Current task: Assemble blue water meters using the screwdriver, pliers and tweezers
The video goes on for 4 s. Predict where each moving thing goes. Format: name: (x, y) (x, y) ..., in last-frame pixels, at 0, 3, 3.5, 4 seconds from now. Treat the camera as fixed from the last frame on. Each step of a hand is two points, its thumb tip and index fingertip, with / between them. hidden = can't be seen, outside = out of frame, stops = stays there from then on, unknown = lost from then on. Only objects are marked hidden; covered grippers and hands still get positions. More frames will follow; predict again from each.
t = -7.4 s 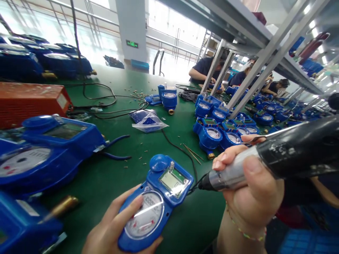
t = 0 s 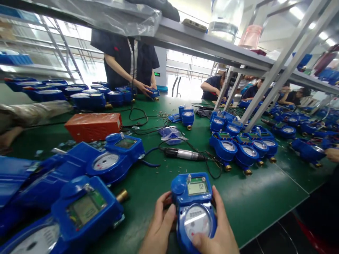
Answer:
blue water meter with brass fitting: (194, 210) hidden (168, 208) (173, 208)

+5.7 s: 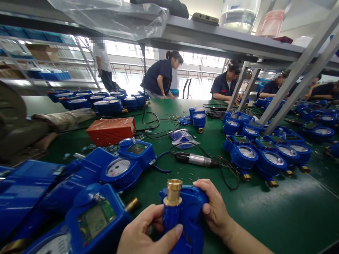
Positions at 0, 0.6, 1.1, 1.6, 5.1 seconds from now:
blue water meter with brass fitting: (183, 220) (183, 221) (179, 221) (181, 220) (189, 213)
right hand: (206, 211)/(194, 186) (209, 214)/(196, 188) (207, 208)/(197, 187) (210, 200)/(201, 192) unknown

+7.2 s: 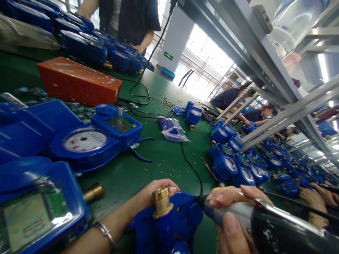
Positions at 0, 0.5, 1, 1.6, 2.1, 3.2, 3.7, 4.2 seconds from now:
blue water meter with brass fitting: (168, 227) (169, 228) (169, 231) (168, 230) (168, 231) (169, 233) (172, 241) (172, 242)
black and silver electric screwdriver: (265, 227) (265, 220) (267, 226) (263, 222) (262, 222) (266, 225) outside outside
right hand: (233, 215)/(249, 190) (233, 211)/(245, 186) (235, 215)/(251, 192) (235, 215)/(249, 193) (233, 216)/(251, 196) (239, 216)/(257, 193) unknown

